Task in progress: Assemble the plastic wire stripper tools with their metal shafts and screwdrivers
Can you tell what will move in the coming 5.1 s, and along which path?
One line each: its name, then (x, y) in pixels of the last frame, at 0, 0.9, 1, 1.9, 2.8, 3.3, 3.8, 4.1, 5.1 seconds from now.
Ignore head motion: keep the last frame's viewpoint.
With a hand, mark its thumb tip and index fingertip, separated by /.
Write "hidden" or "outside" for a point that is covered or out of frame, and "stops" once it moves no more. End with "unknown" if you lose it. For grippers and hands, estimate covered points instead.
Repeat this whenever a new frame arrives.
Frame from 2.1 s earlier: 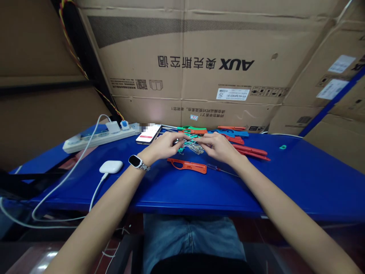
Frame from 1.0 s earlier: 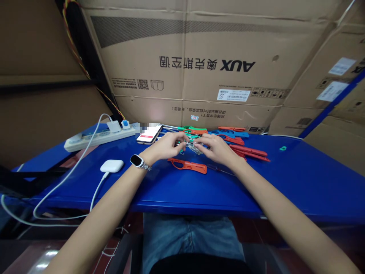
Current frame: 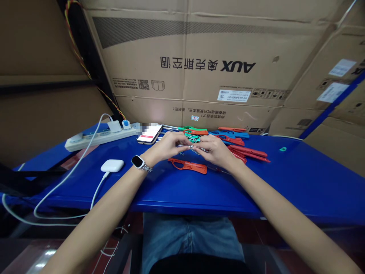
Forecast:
clear plastic insert with thin tube: (195, 148) (197, 144) (197, 144) (198, 152) (197, 156) stops
left hand: (191, 148)/(190, 148) (186, 143)/(189, 143) (188, 146)/(190, 143) (188, 153)/(187, 150) (179, 154)/(176, 158) (182, 152)/(182, 148) (186, 164)/(189, 164) (186, 166)/(190, 167) (182, 165)/(186, 166)
right hand: (194, 148)/(193, 152) (196, 144)/(197, 147) (197, 143)/(196, 146) (194, 149)/(195, 150) (190, 161)/(191, 160) (190, 163)/(191, 164) (188, 163)/(189, 165) (193, 162)/(189, 160) (198, 159)/(191, 153)

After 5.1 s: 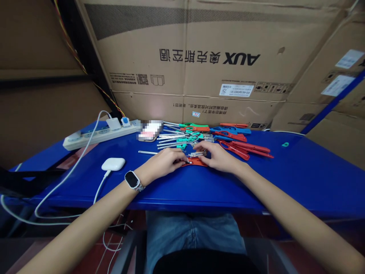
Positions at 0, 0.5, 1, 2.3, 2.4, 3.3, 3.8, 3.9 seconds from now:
silver metal shaft: (149, 152) (146, 154) (146, 155) (150, 156) (149, 157) (145, 164) stops
left hand: (184, 162)/(188, 163) (183, 161)/(186, 162) (184, 160)/(187, 163) (187, 163)/(192, 166) (187, 164)/(191, 167) (189, 164)/(193, 164) (192, 159)/(194, 160) (191, 160)/(194, 160)
right hand: (201, 156)/(193, 150) (195, 160)/(191, 158) (196, 159)/(192, 158) (196, 159)/(193, 157) (197, 157)/(191, 155) (201, 159)/(199, 165) (200, 160)/(194, 156) (199, 160)/(194, 155)

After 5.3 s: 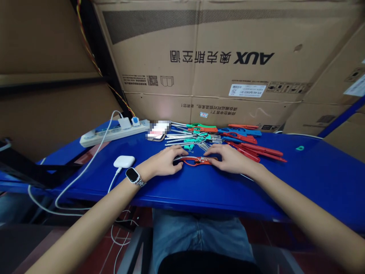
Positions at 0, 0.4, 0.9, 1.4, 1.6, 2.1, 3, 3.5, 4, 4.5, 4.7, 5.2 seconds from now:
left hand: (182, 163)/(189, 155) (178, 160)/(182, 160) (180, 158)/(187, 158) (181, 157)/(186, 159) (182, 158)/(187, 159) (183, 158)/(185, 161) (182, 158)/(182, 162) (182, 159)/(184, 158) (183, 157)/(186, 157) (184, 158)/(187, 160) (184, 159)/(188, 160) (186, 159)/(191, 160)
right hand: (208, 159)/(203, 158) (188, 157)/(186, 157) (190, 158)/(187, 160) (191, 158)/(188, 160) (192, 158)/(188, 160) (192, 159)/(189, 161) (192, 158)/(189, 161) (189, 159)/(188, 161) (188, 157)/(188, 159) (188, 160)/(189, 163) stops

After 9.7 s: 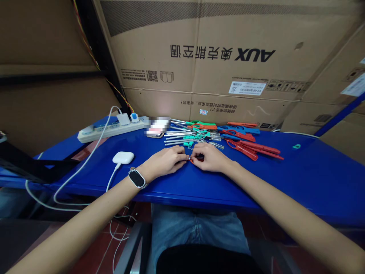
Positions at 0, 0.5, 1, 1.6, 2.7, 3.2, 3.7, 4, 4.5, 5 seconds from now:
right hand: (193, 159)/(193, 161) (204, 158)/(202, 157) (202, 155)/(201, 158) stops

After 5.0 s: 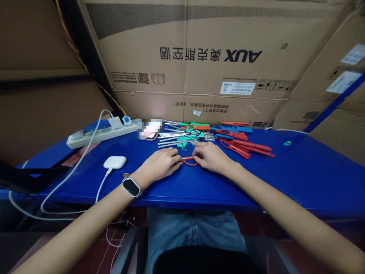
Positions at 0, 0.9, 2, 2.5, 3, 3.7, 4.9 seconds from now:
orange plastic handle shell: (191, 161) (193, 162) (192, 162) (193, 162) (192, 162) (199, 160) (205, 160)
silver metal shaft: hidden (149, 161) hidden hidden (148, 162) (151, 160) (156, 158)
left hand: (182, 162)/(177, 164) (189, 157)/(188, 161) (185, 158)/(188, 162) (184, 156)/(184, 159) (182, 162)/(183, 164) (186, 164)/(187, 161) (201, 163)/(201, 162)
right hand: (195, 157)/(194, 159) (200, 158)/(196, 160) (201, 157)/(197, 159) (200, 157)/(197, 160) (199, 157)/(197, 160) (207, 157)/(202, 158) (206, 159)/(201, 161)

